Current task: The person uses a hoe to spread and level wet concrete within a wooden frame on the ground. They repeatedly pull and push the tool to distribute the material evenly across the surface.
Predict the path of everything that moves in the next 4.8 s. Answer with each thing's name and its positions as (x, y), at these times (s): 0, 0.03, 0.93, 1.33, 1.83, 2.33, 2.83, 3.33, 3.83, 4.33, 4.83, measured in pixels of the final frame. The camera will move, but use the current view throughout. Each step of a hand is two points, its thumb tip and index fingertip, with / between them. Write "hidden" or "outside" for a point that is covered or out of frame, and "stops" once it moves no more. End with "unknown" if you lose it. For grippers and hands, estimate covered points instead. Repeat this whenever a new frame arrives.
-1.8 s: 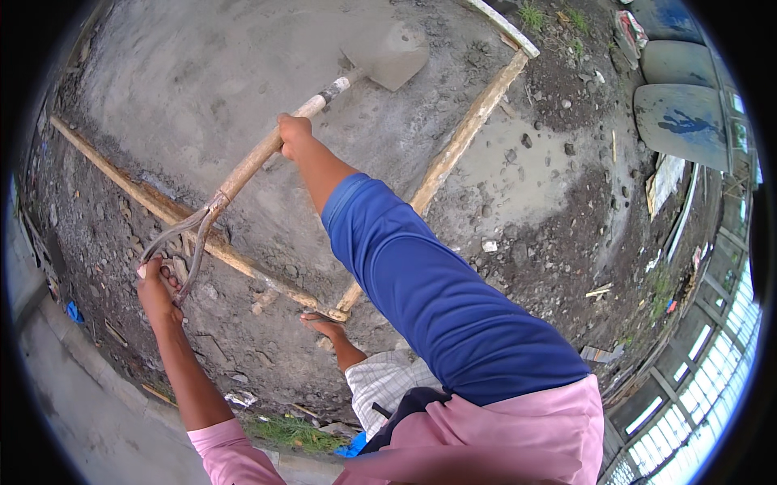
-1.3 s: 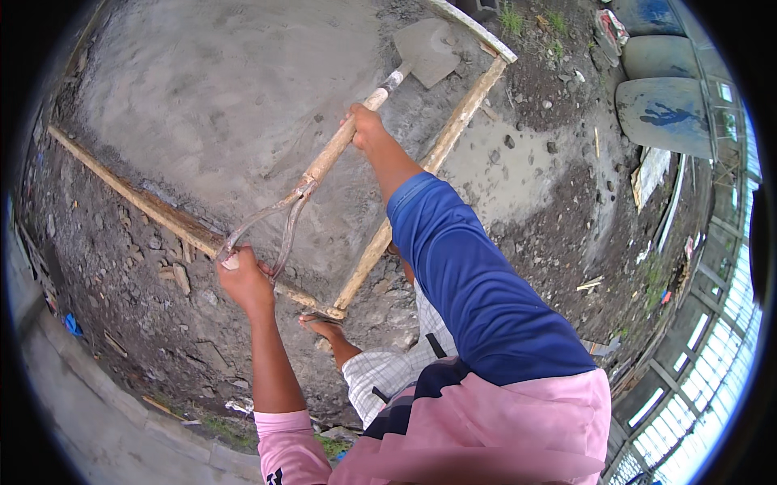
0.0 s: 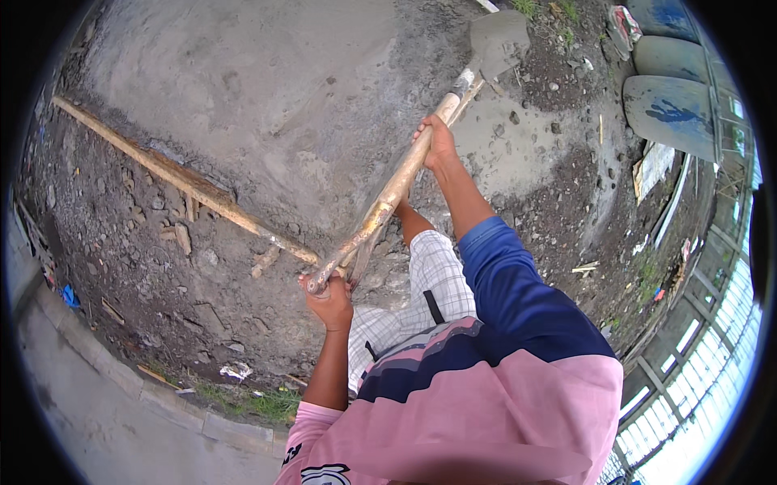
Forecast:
wooden-shafted shovel with metal D-handle: (415, 158) (422, 163) (276, 288) (371, 170) (322, 242) (324, 235) (428, 170) (300, 217) (206, 289) (135, 211) (95, 105)
left hand: (336, 268)/(334, 271) (338, 274)/(335, 277) (249, 408)/(253, 412) (307, 285)/(305, 290) (271, 357)/(272, 358) (270, 347)/(271, 350) (349, 299)/(342, 299) (247, 332)/(240, 331) (196, 374)/(196, 372) (114, 322)/(118, 322) unknown
right hand: (418, 119)/(418, 125) (434, 122)/(434, 128) (264, 286)/(269, 289) (378, 125)/(381, 129) (318, 213)/(321, 217) (316, 213)/(317, 218) (445, 122)/(441, 129) (316, 148)/(319, 160) (197, 261)/(206, 264) (151, 140)/(158, 142) (122, 85)/(125, 89)

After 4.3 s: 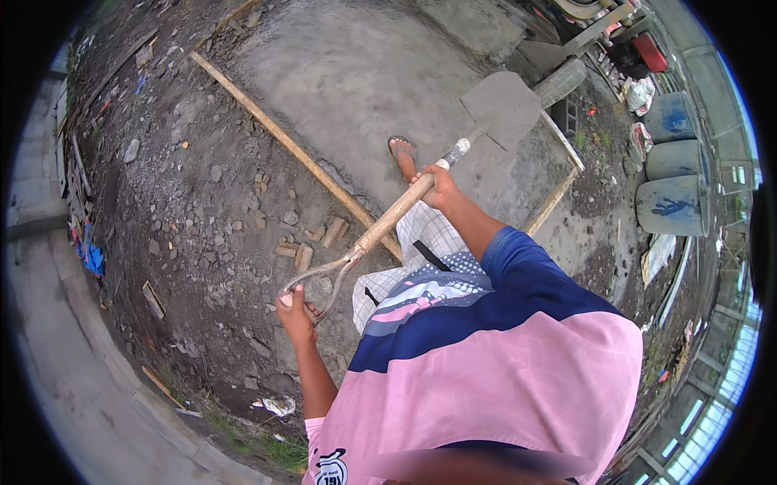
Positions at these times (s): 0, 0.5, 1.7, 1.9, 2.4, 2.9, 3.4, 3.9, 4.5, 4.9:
wooden-shafted shovel with metal D-handle: (407, 202) (313, 96) (398, 111) (326, 86) (455, 102) (490, 178) (376, 193) (235, 198) (244, 194) (244, 230)
left hand: (297, 287)/(293, 290) (219, 85)/(209, 94) (310, 87)/(303, 89) (249, 55)/(242, 59) (410, 60)/(400, 60) (405, 159)/(405, 146) (208, 259)/(232, 241) (125, 247)/(120, 236) (154, 215)/(147, 197) (163, 267)/(158, 250)
right hand: (421, 164)/(420, 168) (323, 97)/(322, 103) (430, 116)/(426, 122) (347, 89)/(344, 97) (475, 119)/(473, 125) (537, 196)/(531, 198) (438, 171)/(430, 179) (269, 173)/(266, 180) (277, 178)/(276, 185) (266, 209)/(270, 218)

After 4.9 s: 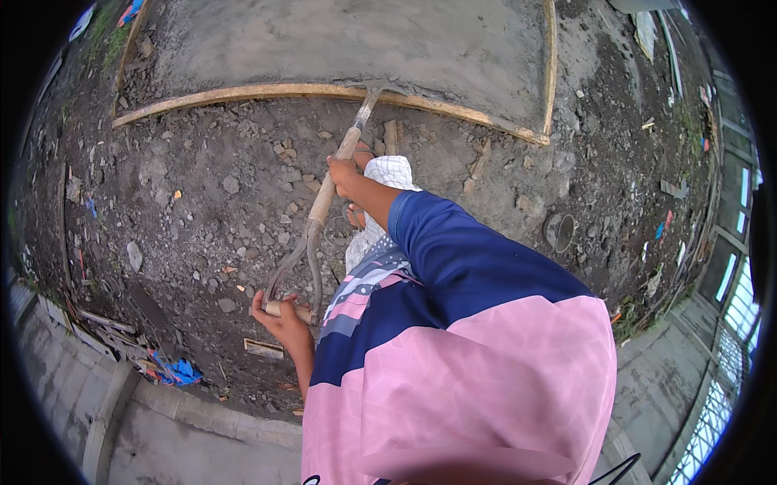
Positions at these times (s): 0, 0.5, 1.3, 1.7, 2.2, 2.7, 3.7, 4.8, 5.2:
wooden-shafted shovel with metal D-handle: (330, 186) (396, 175) (540, 156) (494, 162) (508, 168) (502, 161) (499, 146) (474, 187) (497, 149)
left hand: (282, 298)/(258, 289) (349, 350)/(333, 337) (652, 347)/(598, 334) (530, 249)/(516, 250) (552, 312)/(532, 293) (553, 316)/(495, 317) (533, 251)/(490, 251) (477, 390)/(436, 374) (513, 283)/(479, 278)
right hand: (327, 155)/(334, 163) (394, 120)/(394, 125) (474, 111)/(458, 116) (457, 129)/(451, 135) (469, 122)/(457, 129) (458, 120)/(456, 125) (454, 120)/(452, 125) (441, 149)/(435, 159) (451, 131)/(446, 141)

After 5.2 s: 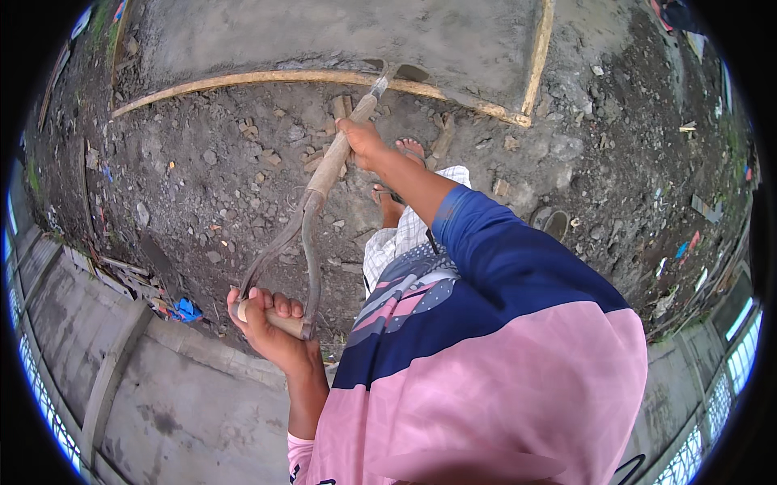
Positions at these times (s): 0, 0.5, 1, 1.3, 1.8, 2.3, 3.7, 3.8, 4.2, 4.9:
wooden-shafted shovel with metal D-handle: (335, 158) (357, 209) (327, 184) (299, 190) (363, 210) (376, 209) (322, 200) (296, 193) (330, 177) (396, 190)
left hand: (220, 325)/(205, 311) (323, 324)/(323, 326) (252, 320)/(251, 304) (190, 329)/(197, 318) (306, 324)/(307, 325) (329, 306)/(328, 307) (237, 325)/(236, 312) (195, 345)/(196, 327) (236, 297)/(237, 295) (349, 289)/(350, 292)
right hand: (321, 129)/(324, 138) (351, 198)/(362, 196) (330, 147)/(336, 152) (314, 142)/(317, 152) (354, 195)/(365, 195) (365, 206)/(369, 201) (344, 137)/(348, 140) (325, 124)/(330, 128) (349, 118)/(352, 123) (396, 146)/(406, 146)

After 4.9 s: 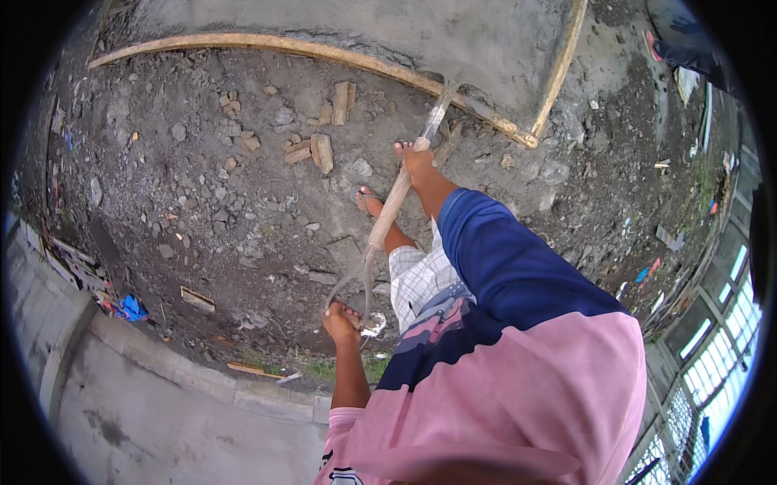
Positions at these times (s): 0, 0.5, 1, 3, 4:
wooden-shafted shovel with metal D-handle: (398, 194) (298, 170) (385, 169) outside outside
left hand: (338, 303)/(338, 307) (130, 393)/(129, 366) (283, 320)/(271, 311) unknown
right hand: (399, 147)/(407, 148) (338, 107)/(355, 113) (391, 118)/(392, 124) (446, 5)/(456, 7) (442, 2)/(449, 5)

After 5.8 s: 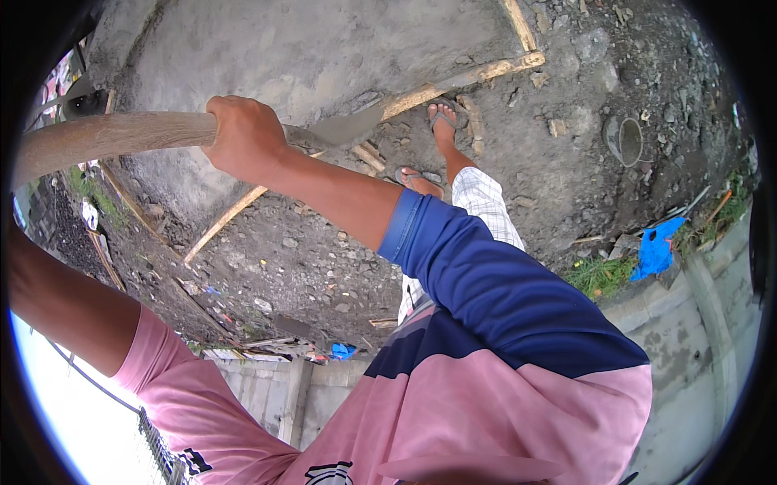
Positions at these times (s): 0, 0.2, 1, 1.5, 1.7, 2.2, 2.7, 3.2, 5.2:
wooden-shafted shovel with metal D-handle: (158, 130) (235, 60) (277, 179) (232, 194) (277, 148) (332, 161) (397, 158) (330, 228) (530, 42)
right hand: (222, 139)/(229, 123) (300, 95)/(308, 85) (321, 156)/(323, 146) (311, 153)/(306, 141) (377, 112)/(381, 102) (402, 107)/(400, 96) (418, 104)/(409, 105) (424, 124)/(422, 120) (495, 46)/(479, 49)

